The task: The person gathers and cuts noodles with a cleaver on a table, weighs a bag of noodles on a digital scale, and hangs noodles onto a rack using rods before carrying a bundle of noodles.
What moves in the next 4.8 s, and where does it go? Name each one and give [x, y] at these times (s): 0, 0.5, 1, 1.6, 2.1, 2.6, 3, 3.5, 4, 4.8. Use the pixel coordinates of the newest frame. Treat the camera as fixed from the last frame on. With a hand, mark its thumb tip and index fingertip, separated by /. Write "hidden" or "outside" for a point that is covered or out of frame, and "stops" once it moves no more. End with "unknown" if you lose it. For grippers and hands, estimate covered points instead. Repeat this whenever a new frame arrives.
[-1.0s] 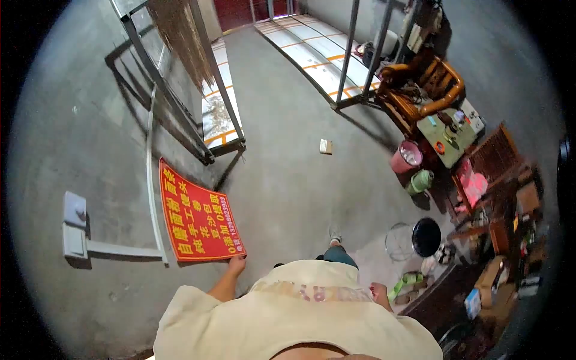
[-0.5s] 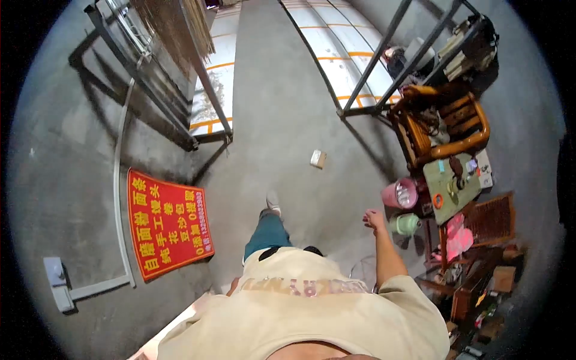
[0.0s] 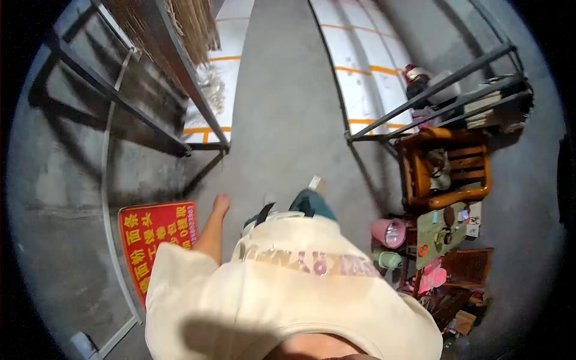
left hand: [229, 199]/[227, 201] [236, 158]/[235, 165] [248, 91]/[246, 96] [253, 8]/[253, 8] [261, 9]/[259, 12] outside outside outside unknown
right hand: [356, 246]/[353, 249] [356, 150]/[354, 153] [344, 43]/[343, 45] [334, 28]/[331, 31] outside outside outside outside outside outside

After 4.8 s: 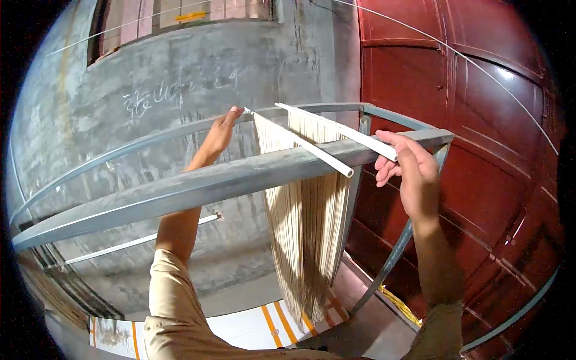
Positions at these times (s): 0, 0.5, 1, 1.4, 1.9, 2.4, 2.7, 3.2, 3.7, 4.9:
bundle of long dried noodles: [304, 211] [297, 213] [292, 217] [308, 222] [319, 226] [321, 221] [320, 219] [318, 227] [285, 207] [302, 196]
bunch of white rods: [326, 126] [311, 131] [311, 132] [341, 119] [341, 119] [341, 119] [341, 119] [341, 119] [301, 133] [264, 118]
left hand: [234, 109]/[242, 111] [228, 111]/[241, 111] [235, 149]/[249, 153] [249, 176]/[275, 184] [280, 222]/[290, 209] [299, 233]/[292, 215] [300, 235]/[295, 220] [296, 229]/[290, 216] [289, 233]/[280, 216] [311, 227]/[318, 208]
right hand: [401, 142]/[378, 136] [381, 145]/[357, 140] [379, 146]/[342, 131] [323, 238]/[330, 213] [275, 227]/[283, 220] [268, 213]/[278, 213] [266, 216]/[273, 213] [301, 227]/[312, 226] [257, 114]/[252, 100] [331, 108]/[334, 107]

